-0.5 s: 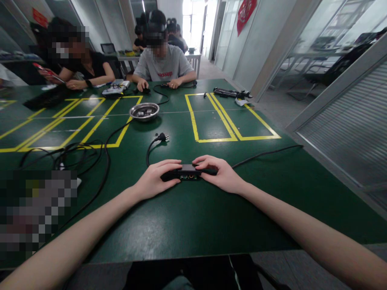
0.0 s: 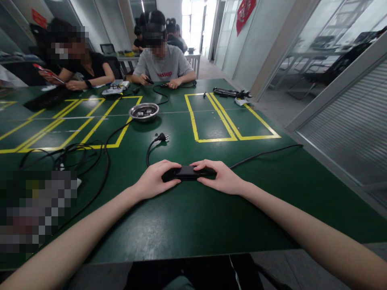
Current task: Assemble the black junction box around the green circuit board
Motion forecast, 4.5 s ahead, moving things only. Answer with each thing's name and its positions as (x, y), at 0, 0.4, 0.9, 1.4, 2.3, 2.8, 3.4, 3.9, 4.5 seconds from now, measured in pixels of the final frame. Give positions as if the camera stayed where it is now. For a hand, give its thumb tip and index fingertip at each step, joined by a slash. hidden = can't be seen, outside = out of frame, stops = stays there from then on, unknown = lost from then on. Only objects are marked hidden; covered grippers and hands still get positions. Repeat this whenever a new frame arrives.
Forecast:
green circuit board with black power cord: (189, 175) (188, 175) (189, 178) (190, 180) (191, 180) (187, 178) (189, 178) (189, 179) (254, 123)
black junction box cover: (189, 171) (188, 172) (190, 175) (190, 177) (191, 178) (186, 174) (189, 176) (189, 177) (254, 121)
black junction box base: (189, 178) (188, 178) (189, 182) (190, 183) (191, 183) (189, 183) (189, 182) (189, 183) (252, 127)
left hand: (179, 180)/(181, 169) (179, 182)/(182, 170) (181, 183)/(183, 174) (182, 183)/(186, 174) (190, 186)/(188, 175) (187, 181)/(187, 175) (189, 184)/(186, 176) (190, 186)/(185, 176) (181, 178)/(186, 169)
right hand: (200, 180)/(194, 173) (198, 179)/(193, 172) (198, 183)/(187, 171) (196, 182)/(187, 174) (192, 187)/(190, 177) (195, 185)/(185, 179) (193, 186)/(189, 174) (194, 188)/(185, 173) (252, 127)/(255, 116)

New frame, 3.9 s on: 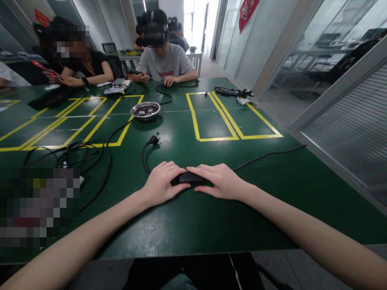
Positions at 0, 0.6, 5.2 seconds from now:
green circuit board with black power cord: (190, 178) (255, 122) (255, 133)
black junction box cover: (190, 176) (255, 120) hidden
black junction box base: (190, 181) (254, 126) (249, 136)
left hand: (191, 184)/(186, 175) (181, 177)/(187, 168) (182, 183)/(186, 179)
right hand: (195, 186)/(186, 171) (254, 125)/(257, 115) (250, 136)/(255, 132)

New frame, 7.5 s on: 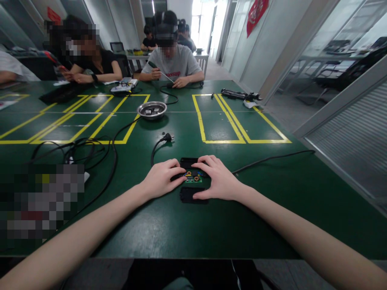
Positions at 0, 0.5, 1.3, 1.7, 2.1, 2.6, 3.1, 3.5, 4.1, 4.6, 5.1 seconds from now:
black junction box base: (194, 195) (193, 193) (194, 191) (194, 191) (194, 191) (194, 191) (193, 188) stops
left hand: (185, 177)/(184, 174) (184, 175)/(183, 174) (184, 174)/(184, 172) (183, 175)/(185, 173) (183, 175)/(184, 172) (186, 194)/(182, 182) (185, 191)/(184, 178) (184, 189)/(184, 177) (180, 173)/(183, 175) stops
right hand: (192, 198)/(189, 168) (192, 190)/(191, 168) (199, 181)/(195, 165) (201, 180)/(199, 170) (205, 174)/(205, 175) (206, 182)/(206, 185) (206, 180)/(206, 182) (205, 181)/(206, 182) (205, 177)/(207, 183) (205, 178)/(207, 183) (204, 174)/(204, 179)

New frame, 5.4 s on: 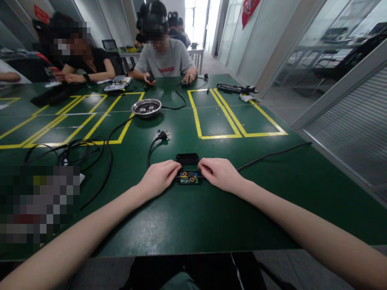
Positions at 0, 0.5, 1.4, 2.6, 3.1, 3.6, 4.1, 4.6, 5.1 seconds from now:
black junction box cover: (187, 159) (187, 159) (188, 162) (191, 164) (190, 166) (189, 173) stops
left hand: (178, 168)/(181, 170) (179, 166)/(179, 170) (184, 187)/(182, 168) (182, 187)/(182, 164) (182, 186)/(183, 161) (183, 186)/(180, 173) (184, 184)/(179, 176) (186, 184)/(186, 172) (184, 180)/(186, 172)
right hand: (201, 168)/(200, 171) (198, 166)/(198, 169) (199, 166)/(195, 167) (202, 169)/(193, 161) (201, 171)/(193, 164) (200, 182)/(197, 177) (203, 184)/(190, 175) (199, 178)/(189, 171) (196, 181)/(189, 173)

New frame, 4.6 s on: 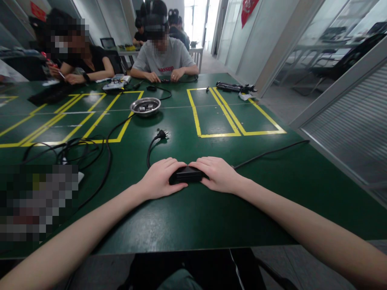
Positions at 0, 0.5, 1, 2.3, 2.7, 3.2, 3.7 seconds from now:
right hand: (199, 176)/(188, 169) (195, 179)/(189, 171) (191, 182)/(188, 171) (192, 177)/(191, 169) (191, 176)/(191, 169) (192, 177)/(191, 169) (192, 181)/(187, 168)

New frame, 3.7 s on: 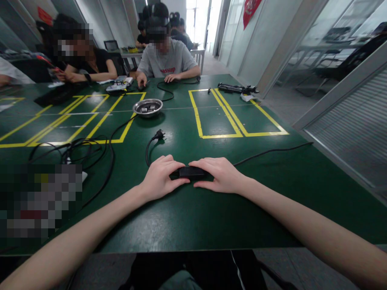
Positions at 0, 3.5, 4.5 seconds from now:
green circuit board with black power cord: (191, 173) (276, 130) hidden
black junction box base: (191, 177) (267, 134) hidden
right hand: (193, 182)/(189, 169) (267, 130)/(276, 130) unknown

